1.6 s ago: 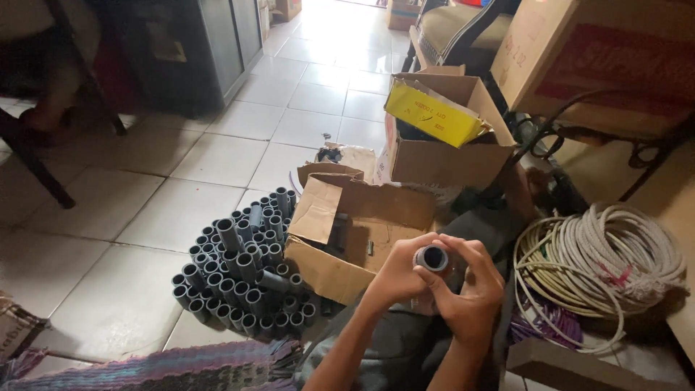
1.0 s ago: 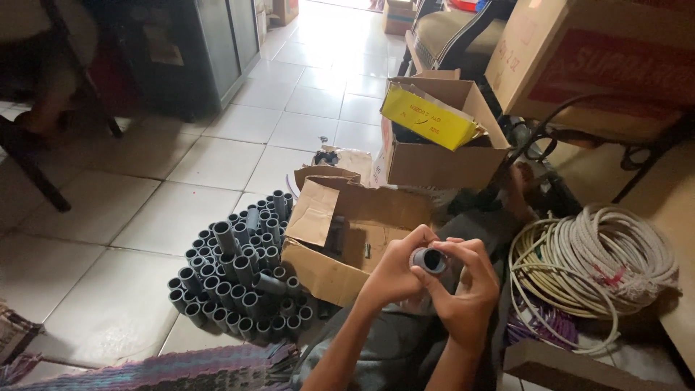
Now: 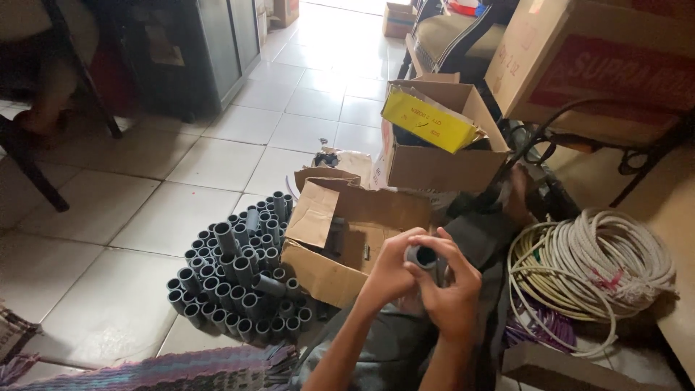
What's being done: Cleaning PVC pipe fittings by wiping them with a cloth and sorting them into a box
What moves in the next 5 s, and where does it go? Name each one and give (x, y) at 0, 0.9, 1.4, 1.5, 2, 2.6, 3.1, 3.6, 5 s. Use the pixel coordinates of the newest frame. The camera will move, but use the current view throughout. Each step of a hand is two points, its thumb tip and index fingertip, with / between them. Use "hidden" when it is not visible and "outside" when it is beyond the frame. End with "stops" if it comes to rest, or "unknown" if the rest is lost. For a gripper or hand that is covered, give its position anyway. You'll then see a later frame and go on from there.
gray PVC pipe fitting: (424, 256) (437, 251) (515, 257) (519, 261) (479, 251) (470, 257) (449, 266) (468, 242) (446, 251)
pink cloth: (415, 291) (418, 249) (428, 256) (427, 257) (432, 260) (432, 275) (415, 292) (416, 298) (406, 288)
left hand: (428, 266)/(429, 259) (441, 268)/(423, 243) (444, 254)/(421, 233) (441, 251)/(421, 229) (449, 265)/(433, 238) (445, 269)/(454, 245) (451, 269)/(447, 255) (446, 259)/(452, 237) (422, 252)/(426, 230)
right hand: (407, 258)/(414, 242) (422, 250)/(446, 243) (531, 267)/(556, 266) (535, 269)/(563, 268) (488, 254)/(520, 246) (478, 259)/(505, 245) (450, 259)/(460, 240) (469, 241)/(478, 219) (448, 251)/(460, 229)

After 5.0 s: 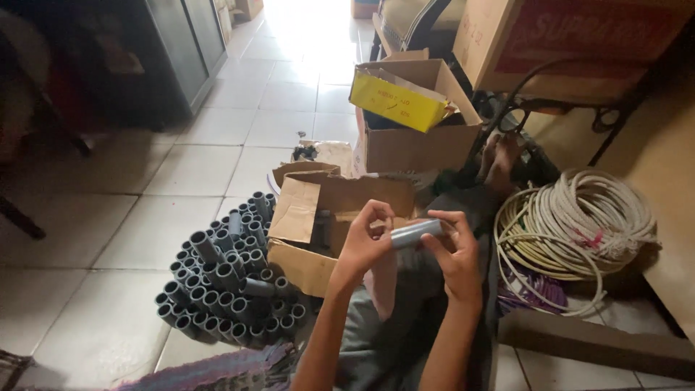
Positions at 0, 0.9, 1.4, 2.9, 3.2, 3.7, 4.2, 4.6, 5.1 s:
gray PVC pipe fitting: (416, 234) (448, 220) (465, 210) (432, 207) (429, 210) (402, 214) (367, 208) (380, 213) (389, 222)
pink cloth: (381, 276) (395, 224) (431, 239) (395, 234) (376, 221) (363, 241) (366, 253) (368, 252) (430, 227)
left hand: (393, 237)/(395, 215) (429, 211)/(431, 202) (447, 218)/(474, 194) (388, 206)/(413, 182) (392, 195)/(419, 197) (384, 208)/(388, 210) (348, 210)/(359, 212) (359, 206)/(369, 208) (371, 225)/(375, 207)
right hand: (417, 233)/(428, 210) (454, 228)/(459, 214) (483, 218)/(469, 215) (440, 217)/(448, 211) (437, 219)/(442, 211) (400, 227)/(420, 205) (396, 230)/(399, 218) (408, 222)/(405, 221) (471, 223)/(468, 232)

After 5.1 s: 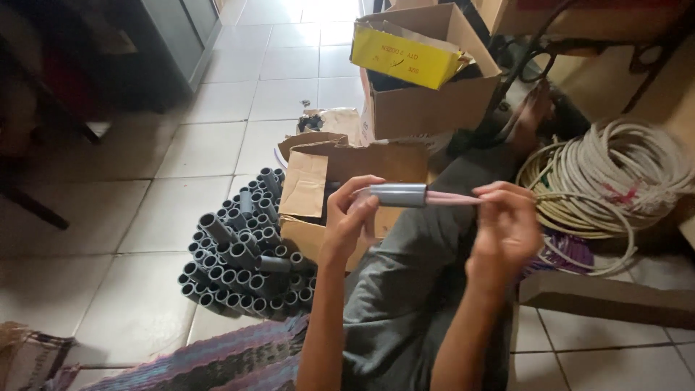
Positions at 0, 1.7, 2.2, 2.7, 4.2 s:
gray PVC pipe fitting: (397, 195) (170, 274) (178, 273) stops
pink cloth: (443, 199) hidden (480, 280) (504, 299) (465, 264)
gray PVC pipe fitting: hidden hidden hidden (409, 219) (421, 185)
left hand: (377, 200)/(381, 180) (168, 279)/(164, 266) (207, 301)/(209, 284) (408, 235)/(415, 227) (401, 176)/(392, 143)

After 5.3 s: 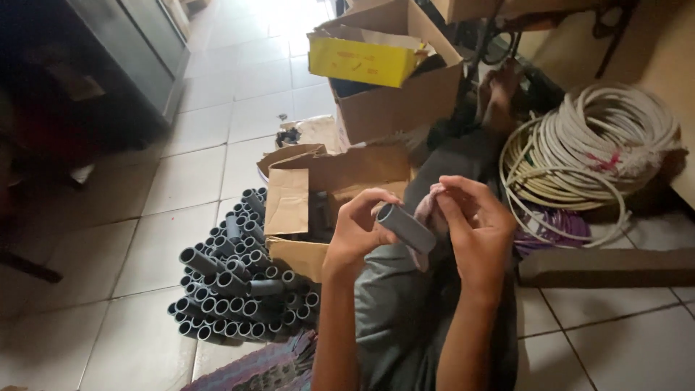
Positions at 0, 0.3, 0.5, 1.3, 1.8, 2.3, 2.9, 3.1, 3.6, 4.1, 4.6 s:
pink cloth: (427, 220) (423, 206) (417, 209) (392, 203) (425, 238) (416, 238) (391, 276) (446, 279) (411, 232) (418, 243) (398, 224)
gray PVC pipe fitting: (406, 228) (409, 238) (404, 233) (384, 229) (375, 254) (385, 251) (365, 241) (354, 254) (407, 263) (397, 261) (400, 244)
left hand: (403, 244)/(394, 201) (413, 256)/(410, 210) (403, 244)/(395, 202) (384, 241)/(376, 201) (372, 270)/(379, 226) (389, 274)/(391, 228) (364, 263)/(357, 224) (350, 267)/(352, 229) (397, 272)/(392, 237) (399, 276)/(390, 238) (391, 256)/(372, 227)
right hand: (437, 193)/(443, 178) (437, 192)/(451, 173) (428, 194)/(438, 174) (413, 200)/(416, 199) (446, 201)/(443, 204) (441, 208)/(439, 206) (421, 251)/(423, 248) (436, 245)/(441, 239) (417, 231)/(421, 215) (407, 252)/(401, 234) (434, 226)/(412, 224)

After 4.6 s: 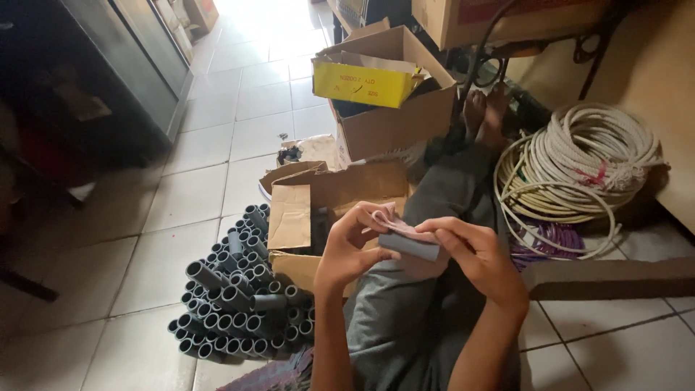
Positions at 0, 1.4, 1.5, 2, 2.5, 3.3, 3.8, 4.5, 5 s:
pink cloth: (407, 228) (403, 232) (404, 228) (396, 223) (391, 221) (380, 232) (386, 244) (390, 214) (380, 231)
left hand: (401, 258)/(383, 231) (404, 251)/(400, 212) (402, 247)/(398, 211) (389, 234)/(396, 209) (393, 226)/(370, 180) (342, 227)/(365, 228) (367, 234)/(383, 232) (367, 202)/(383, 203) (382, 225)/(380, 207)
right hand: (441, 228)/(421, 227) (431, 253)/(445, 265) (435, 242)/(439, 261) (406, 235)/(397, 201) (397, 230)/(396, 198) (352, 233)/(353, 223) (359, 236)/(360, 224) (381, 228)/(380, 217) (406, 201)/(390, 214)

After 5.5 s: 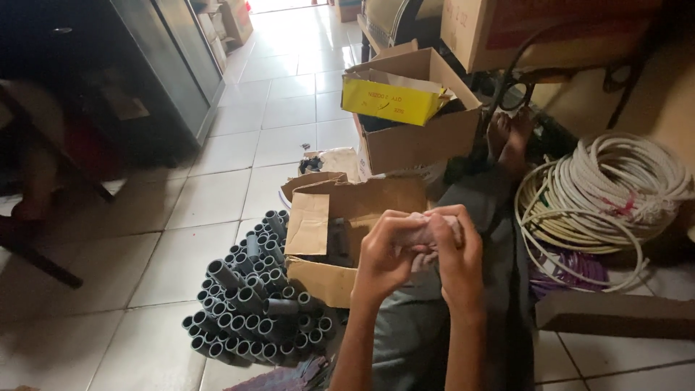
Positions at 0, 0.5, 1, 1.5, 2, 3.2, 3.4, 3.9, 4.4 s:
pink cloth: (424, 235) (409, 230) (420, 248) (412, 235) (412, 228) (408, 245) (407, 237) (389, 231) (399, 231)
left hand: (428, 243)/(424, 224) (408, 228)/(405, 218) (424, 242)/(421, 220) (415, 235)/(403, 211) (401, 215)/(405, 205) (412, 244)/(402, 211) (404, 231)/(395, 210) (367, 206)/(376, 223) (384, 220)/(383, 216)
right hand: (431, 220)/(424, 218) (421, 239)/(417, 228) (437, 217)/(430, 215) (424, 230)/(424, 212) (417, 235)/(421, 203) (428, 215)/(427, 247) (414, 213)/(414, 245) (400, 245)/(389, 212) (408, 219)/(405, 243)

